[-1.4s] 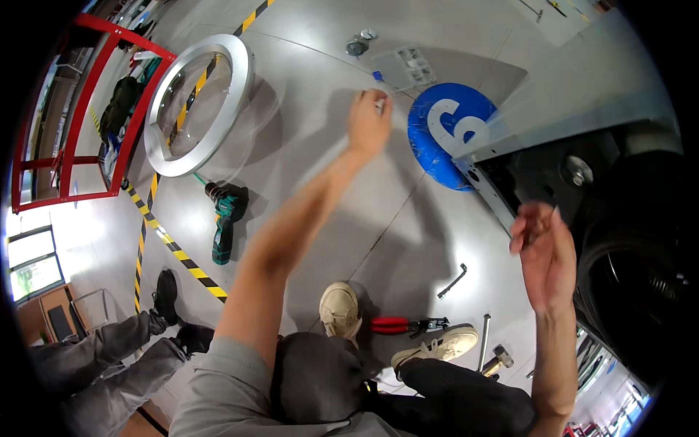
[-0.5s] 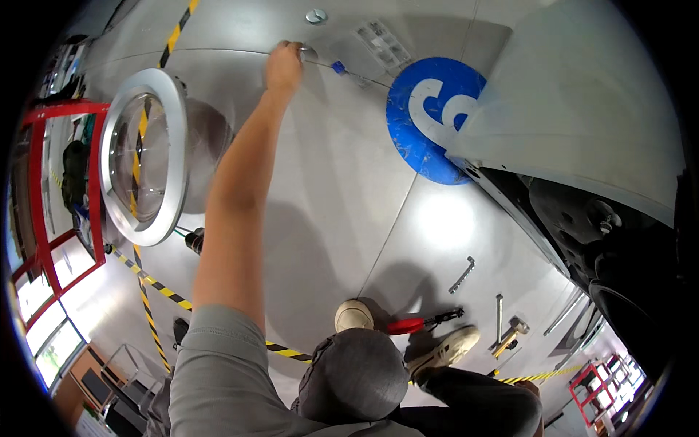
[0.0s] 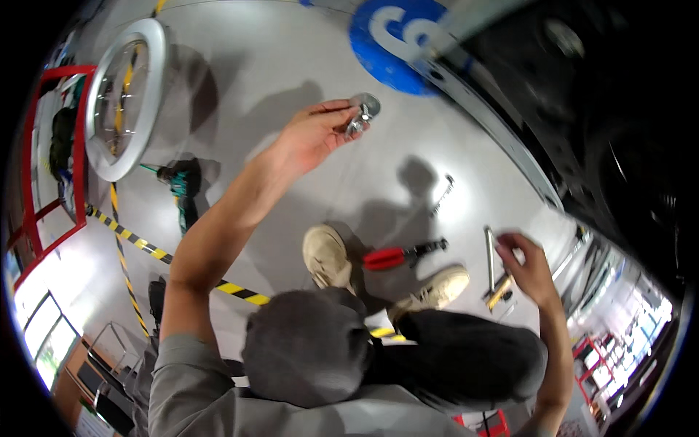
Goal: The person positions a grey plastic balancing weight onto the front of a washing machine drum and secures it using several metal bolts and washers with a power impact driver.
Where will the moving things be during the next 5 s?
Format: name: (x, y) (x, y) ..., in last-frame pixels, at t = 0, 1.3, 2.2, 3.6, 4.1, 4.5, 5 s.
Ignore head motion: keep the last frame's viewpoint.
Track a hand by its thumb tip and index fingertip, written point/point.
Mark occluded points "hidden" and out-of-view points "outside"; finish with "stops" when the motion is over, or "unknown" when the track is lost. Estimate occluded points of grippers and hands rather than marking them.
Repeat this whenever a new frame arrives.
metal bolt with large washer: (366, 106) (573, 278) (605, 276) (629, 247) stops
metal bolt with large washer: (355, 126) (566, 277) (601, 276) hidden (573, 279) (564, 274) (566, 275)
left hand: (352, 106)/(357, 106) (537, 225)/(533, 234) (592, 234)/(589, 233) (573, 235)/(566, 225) (524, 222)/(516, 217) (517, 224)/(509, 220) (516, 223)/(509, 220)
right hand: (500, 253)/(501, 241) (542, 255)/(548, 245) (582, 249)/(580, 246) (621, 239)/(616, 238) (621, 239)/(617, 239) (623, 237)/(616, 238) (625, 238)/(614, 233)

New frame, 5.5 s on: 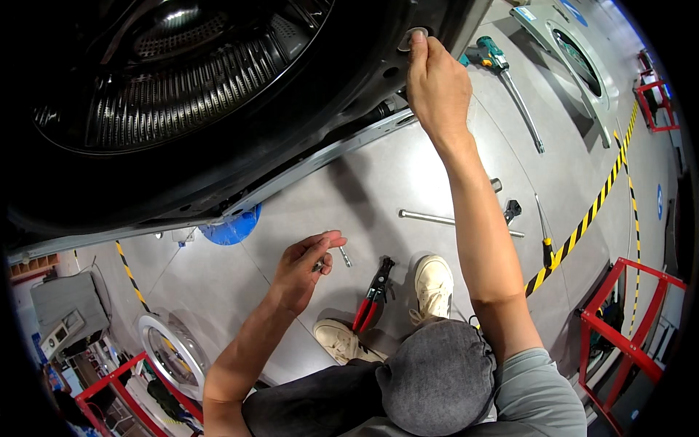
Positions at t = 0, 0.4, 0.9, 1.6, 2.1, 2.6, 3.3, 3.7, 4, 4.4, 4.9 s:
metal bolt with large washer: (320, 264) (321, 265) (322, 266) (310, 252) (310, 244) (312, 233) (335, 173) (354, 117) (343, 108) stops
left hand: (326, 244)/(338, 235) (329, 244)/(339, 236) (328, 246)/(340, 238) (287, 220)/(331, 223) (267, 211)/(326, 209) (270, 207)/(324, 202) (350, 172)/(333, 152) (326, 216)/(318, 197) (305, 278)/(305, 263) (310, 280)/(309, 265) (319, 278)/(318, 267)
right hand: (413, 42)/(419, 53) (414, 40)/(416, 54) (417, 37)/(417, 54) (412, 37)/(428, 41) (417, 28)/(428, 30) (326, 243)/(331, 229) (352, 181)/(347, 178) (360, 121)/(357, 122) (349, 111)/(349, 112) (344, 114)/(351, 112) (342, 108)/(344, 115)

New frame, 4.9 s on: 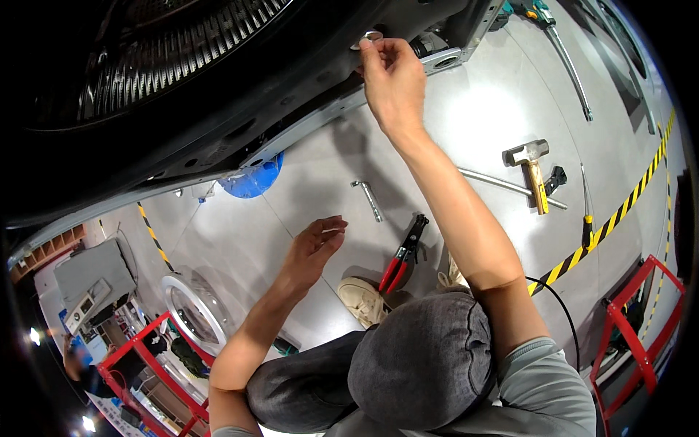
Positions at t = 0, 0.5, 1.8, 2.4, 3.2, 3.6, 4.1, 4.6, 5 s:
left hand: (342, 236)/(343, 222) (343, 236)/(345, 223) (344, 237)/(346, 223) (345, 238)/(349, 226) (345, 238)/(350, 229) (333, 231)/(339, 227) (251, 217)/(251, 219) (193, 190)/(190, 186) (187, 190)/(184, 188)
right hand: (368, 41)/(372, 50) (370, 36)/(354, 59) (363, 41)/(361, 60) (357, 36)/(356, 56) (361, 35)/(360, 55) (376, 36)/(366, 53) (409, 33)/(394, 49) (596, 163)/(598, 169) (595, 217)/(597, 228)

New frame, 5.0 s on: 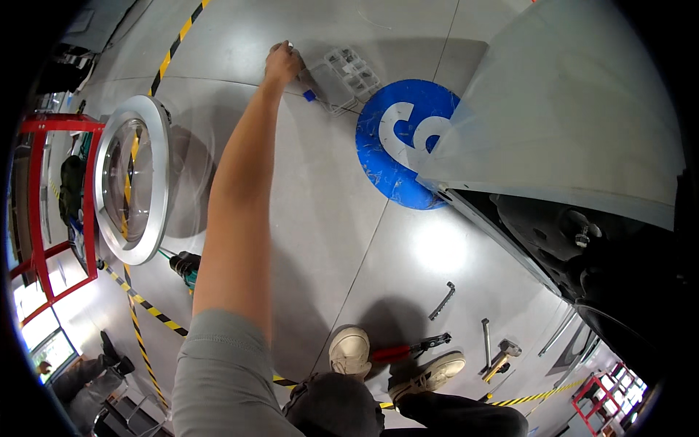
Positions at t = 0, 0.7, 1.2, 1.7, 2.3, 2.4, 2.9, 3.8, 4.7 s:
metal bolt with large washer: (289, 46) (419, 133) (542, 280) (549, 265) (552, 260) (551, 260) (551, 257) (552, 251) (551, 247)
left hand: (296, 51)/(293, 44) (524, 291)/(524, 280) (545, 268)/(542, 256) (546, 271)/(546, 249) (506, 278)/(509, 261) (506, 278)/(508, 262) (502, 278)/(506, 263) (496, 278)/(499, 265) (496, 281)/(500, 269)
right hand: (507, 405)/(503, 410) (513, 299)/(506, 288) (535, 272)/(527, 268) (548, 259)/(539, 255) (551, 254)/(545, 253) (551, 255)/(545, 253) (550, 253)/(544, 250) (559, 249)/(542, 246) (555, 247)/(534, 242)

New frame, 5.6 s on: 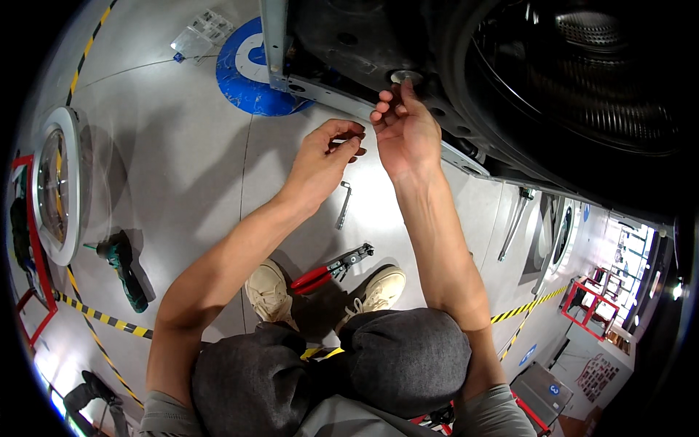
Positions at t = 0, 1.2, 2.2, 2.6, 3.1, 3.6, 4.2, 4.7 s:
metal bolt with large washer: (406, 78) (391, 78) (403, 74) stops
teal impact driver with long socket extension: (525, 193) (525, 193) (525, 193) (525, 193) (525, 193) (534, 186) (561, 229) (542, 293)
left hand: (356, 140)/(363, 132) (333, 143)/(341, 136) (329, 29)/(328, 38) outside outside (174, 172)/(172, 180) (349, 229)/(342, 221) (450, 277)/(480, 223)
right hand: (416, 83)/(394, 85) (392, 71)/(371, 72) (409, 90)/(376, 93) (410, 201)/(394, 209) (483, 249)/(484, 251) (505, 222)/(502, 227) (524, 272)/(516, 282) (524, 348)/(525, 351)

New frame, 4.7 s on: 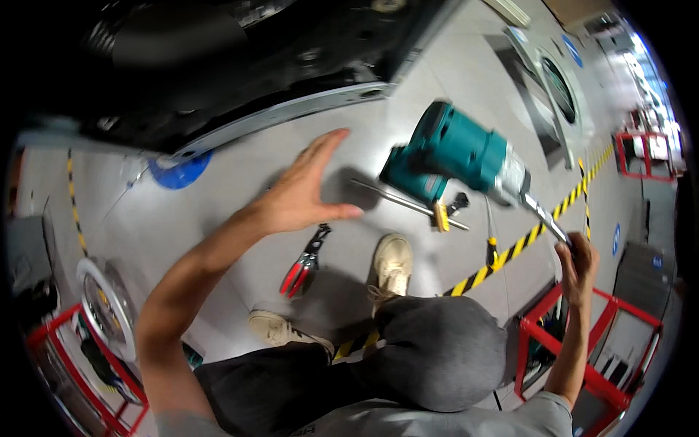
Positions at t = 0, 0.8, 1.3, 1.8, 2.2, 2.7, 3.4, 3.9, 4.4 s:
teal impact driver with long socket extension: (464, 151) outside (72, 283) (127, 222) (201, 285) (193, 291) (207, 288) (170, 295) (219, 230)
left hand: (353, 211)/(346, 136) outside/(158, 430) (132, 338)/(103, 324) (76, 320)/(81, 279) (138, 268)/(152, 254) (133, 308)/(131, 263) (122, 292)/(121, 246) (137, 301)/(139, 268) (127, 268)/(131, 248)
right hand: (556, 242)/(563, 246) (124, 426)/(108, 409) (105, 395)/(90, 364) (139, 342)/(143, 283) (288, 257)/(284, 246) (284, 274)/(277, 231) (299, 279)/(280, 212) (308, 273)/(298, 236) (300, 228)/(300, 211)

